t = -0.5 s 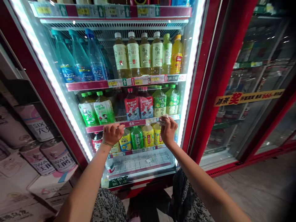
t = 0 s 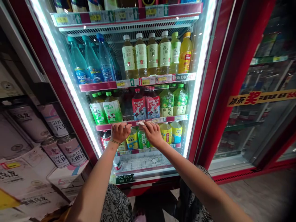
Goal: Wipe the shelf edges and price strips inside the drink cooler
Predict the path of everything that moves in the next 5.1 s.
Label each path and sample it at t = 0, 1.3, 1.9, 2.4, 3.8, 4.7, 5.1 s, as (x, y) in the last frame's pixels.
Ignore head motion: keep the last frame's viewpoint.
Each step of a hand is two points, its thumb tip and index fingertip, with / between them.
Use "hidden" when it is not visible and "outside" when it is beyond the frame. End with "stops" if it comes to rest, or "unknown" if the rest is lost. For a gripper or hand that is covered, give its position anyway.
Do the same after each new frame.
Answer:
crumpled white wipe: (141, 123) (140, 122) (167, 122) (143, 122) (126, 123) (121, 126) (122, 124)
left hand: (128, 127)/(130, 126) (129, 127)/(130, 126) (128, 127)/(130, 126) (121, 127)/(122, 125) (111, 130)/(111, 127) (109, 130)/(109, 128) (103, 130)/(103, 128)
right hand: (147, 129)/(142, 124) (144, 128)/(140, 122) (166, 125)/(165, 119) (144, 127)/(141, 122) (127, 129)/(123, 124) (122, 131)/(118, 129) (121, 130)/(117, 126)

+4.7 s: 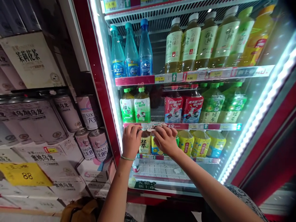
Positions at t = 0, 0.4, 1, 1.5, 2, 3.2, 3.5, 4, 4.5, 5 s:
crumpled white wipe: (154, 128) (156, 125) (141, 129) (133, 125) (134, 129) (116, 128) (118, 127) (125, 136) (128, 129) (141, 136)
left hand: (140, 131)/(141, 128) (133, 130)/(134, 128) (126, 131)/(126, 127) (122, 131)/(123, 128) (121, 132)/(121, 129) (111, 134)/(113, 130) (111, 134)/(112, 130) (113, 136)/(113, 133) (117, 137)/(117, 136) (129, 137)/(129, 133)
right hand: (154, 134)/(150, 130) (153, 133)/(149, 127) (143, 132)/(139, 128) (138, 131)/(134, 126) (135, 135)/(132, 131) (124, 132)/(118, 128) (124, 132)/(119, 128) (126, 140)/(121, 138) (131, 138)/(127, 133) (142, 140)/(138, 136)

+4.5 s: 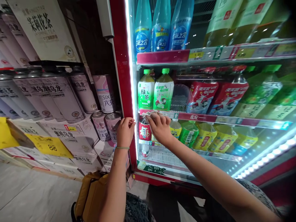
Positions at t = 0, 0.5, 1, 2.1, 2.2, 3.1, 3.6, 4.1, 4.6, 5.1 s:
crumpled white wipe: (147, 115) (161, 123) (184, 118) (217, 127) (220, 128) (260, 130) (281, 132) (289, 140) outside outside
left hand: (134, 122)/(135, 122) (147, 123)/(149, 120) (163, 126)/(165, 122) (192, 132)/(201, 128) (196, 132)/(205, 128) (231, 131)/(241, 128) (239, 134)/(252, 133) (257, 140)/(278, 136) (266, 142)/(291, 140) (258, 142)/(289, 142)
right hand: (150, 124)/(146, 119) (162, 128)/(158, 123) (182, 127)/(180, 121) (218, 136)/(219, 127) (219, 136)/(220, 127) (248, 136)/(250, 131) (265, 138)/(281, 132) (288, 146)/(294, 140) outside outside

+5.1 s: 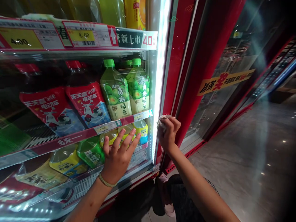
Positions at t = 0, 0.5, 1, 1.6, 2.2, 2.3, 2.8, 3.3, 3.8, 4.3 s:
crumpled white wipe: (162, 123) (157, 127) (159, 124) (147, 127) (156, 124) (156, 123) (143, 131) (142, 132) (137, 133) (136, 129)
left hand: (129, 143)/(141, 136) (133, 142)/(141, 135) (130, 143)/(139, 135) (122, 148)/(127, 135) (111, 153)/(122, 141) (111, 154)/(121, 141) (106, 159)/(115, 145) (104, 159)/(105, 148) stops
right hand: (160, 128)/(159, 123) (159, 127)/(156, 123) (158, 127)/(157, 122) (150, 134)/(145, 128) (150, 134)/(152, 123) (151, 135)/(153, 123) (147, 137)/(141, 132) (141, 139)/(138, 133) (139, 139)/(132, 136) (139, 138)/(132, 134)

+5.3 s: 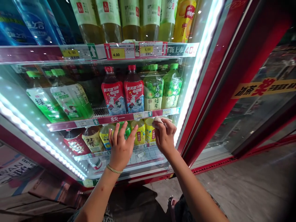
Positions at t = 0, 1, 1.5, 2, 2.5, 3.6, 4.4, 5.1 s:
crumpled white wipe: (157, 121) (150, 127) (137, 124) (141, 131) (127, 129) (121, 131) (120, 131) (118, 129)
left hand: (133, 137)/(138, 127) (124, 137)/(127, 126) (117, 138)/(118, 128) (115, 138)/(116, 128) (114, 139)/(114, 129) (103, 136)/(105, 128) (94, 139)/(95, 131) (93, 139)/(94, 131)
right hand: (158, 129)/(157, 122) (151, 129)/(148, 126) (141, 130)/(137, 125) (141, 131)/(138, 127) (134, 133)/(128, 128) (127, 134)/(123, 131) (126, 135)/(118, 130) (123, 133)/(118, 130)

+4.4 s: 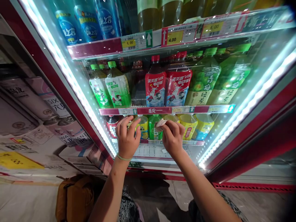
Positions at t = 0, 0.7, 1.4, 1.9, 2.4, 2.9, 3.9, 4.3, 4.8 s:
crumpled white wipe: (161, 123) (158, 120) (149, 118) (156, 117) (138, 117) (139, 118) (135, 113) (123, 120) (133, 115)
left hand: (137, 127)/(140, 119) (136, 126)/(139, 119) (132, 126)/(133, 118) (131, 129)/(130, 118) (125, 131)/(125, 121) (119, 131)/(117, 121) (118, 131)/(116, 120) (116, 131)/(113, 120) (117, 132)/(113, 120)
right hand: (166, 128)/(160, 121) (163, 125)/(159, 122) (155, 122)/(151, 121) (155, 121)/(151, 120) (144, 120)/(141, 119) (138, 120)/(135, 120) (136, 121)/(130, 117) (132, 124)/(125, 120) (134, 123)/(127, 118)

